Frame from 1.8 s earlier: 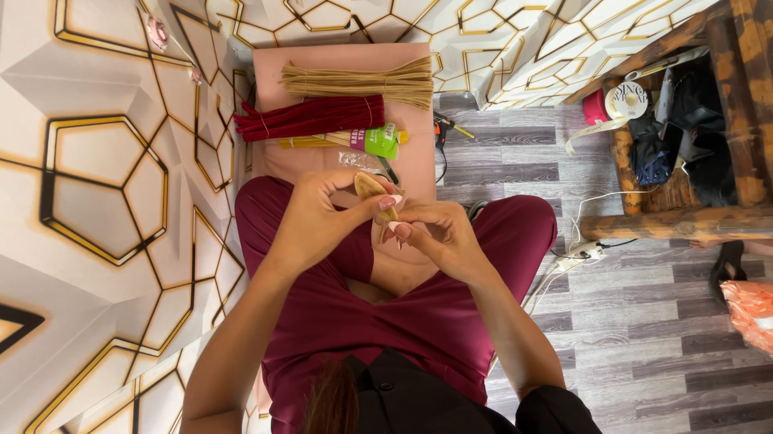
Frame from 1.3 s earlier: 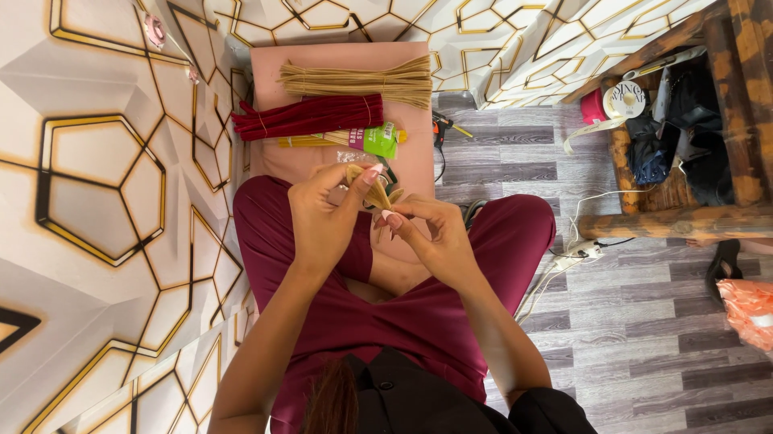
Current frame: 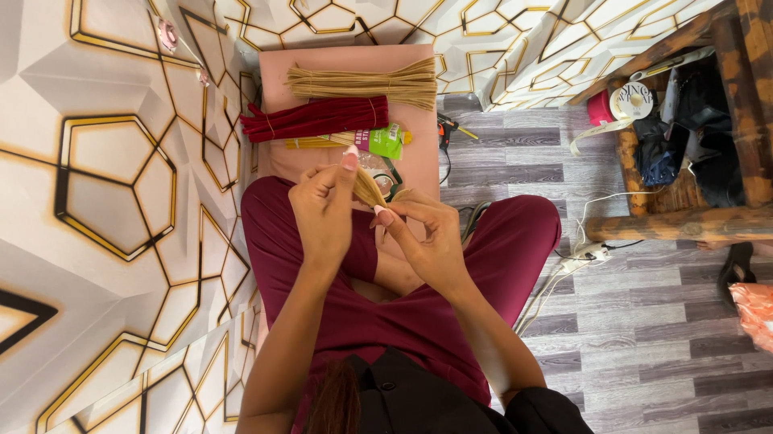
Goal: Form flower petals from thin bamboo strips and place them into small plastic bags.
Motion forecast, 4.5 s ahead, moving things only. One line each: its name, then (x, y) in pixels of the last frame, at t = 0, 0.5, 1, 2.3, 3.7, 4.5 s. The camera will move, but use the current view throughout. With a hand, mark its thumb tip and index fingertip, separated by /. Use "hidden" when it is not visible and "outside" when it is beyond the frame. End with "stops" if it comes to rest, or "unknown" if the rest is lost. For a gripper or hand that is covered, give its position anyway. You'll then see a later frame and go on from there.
left hand: (354, 160)/(367, 190) (333, 153)/(375, 172) (365, 191)/(355, 169) (337, 188)/(320, 158) (319, 168)/(289, 122) (364, 192)/(358, 195)
right hand: (378, 210)/(373, 220) (384, 209)/(387, 202) (378, 216)/(376, 214) (378, 214)/(378, 213) (379, 216)/(378, 208) (370, 206)/(371, 199)

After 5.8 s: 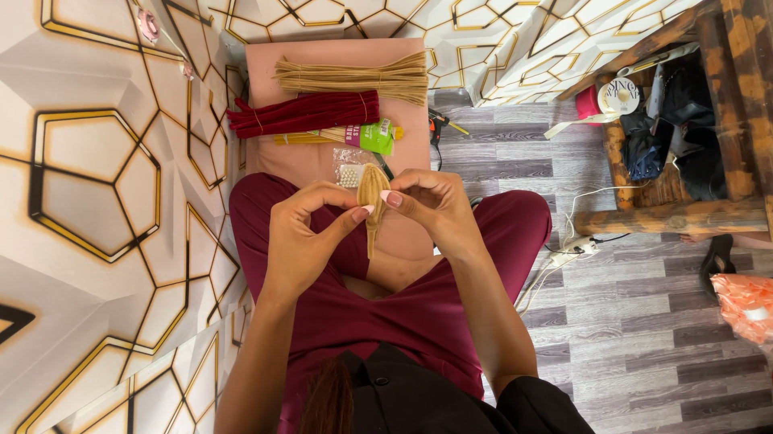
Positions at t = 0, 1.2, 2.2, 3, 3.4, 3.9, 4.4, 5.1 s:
tan pipe-cleaner petal: (372, 197) (357, 187) (339, 198) (344, 198) (344, 195) (344, 197) (372, 190) (373, 198)
left hand: (372, 208)/(368, 207) (360, 198)/(360, 198) (369, 201)/(358, 205) (369, 200)/(365, 204) (374, 198)/(360, 201) (362, 190)/(364, 196) (374, 202)/(369, 209) (368, 204)/(370, 213)
right hand: (383, 198)/(385, 200) (387, 196)/(375, 189) (366, 221)/(365, 217) (367, 224)/(365, 222) (369, 220)/(367, 219) (368, 223)/(366, 220) (382, 206)/(378, 200) (388, 209)/(389, 204)

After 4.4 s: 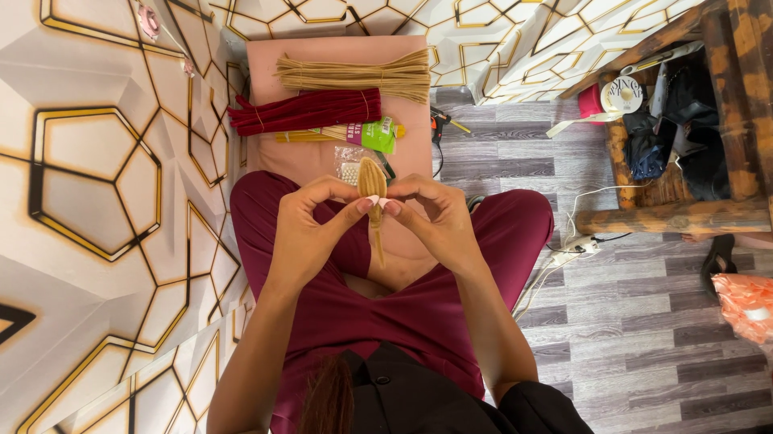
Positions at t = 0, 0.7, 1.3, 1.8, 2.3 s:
left hand: (373, 200)/(369, 208) (368, 203)/(369, 211) (369, 203)/(370, 210) (368, 203)/(367, 204) (330, 194)/(335, 192)
right hand: (382, 205)/(378, 198) (388, 207)/(389, 202) (392, 207)/(393, 203) (380, 224)/(377, 219) (384, 219)/(384, 210)

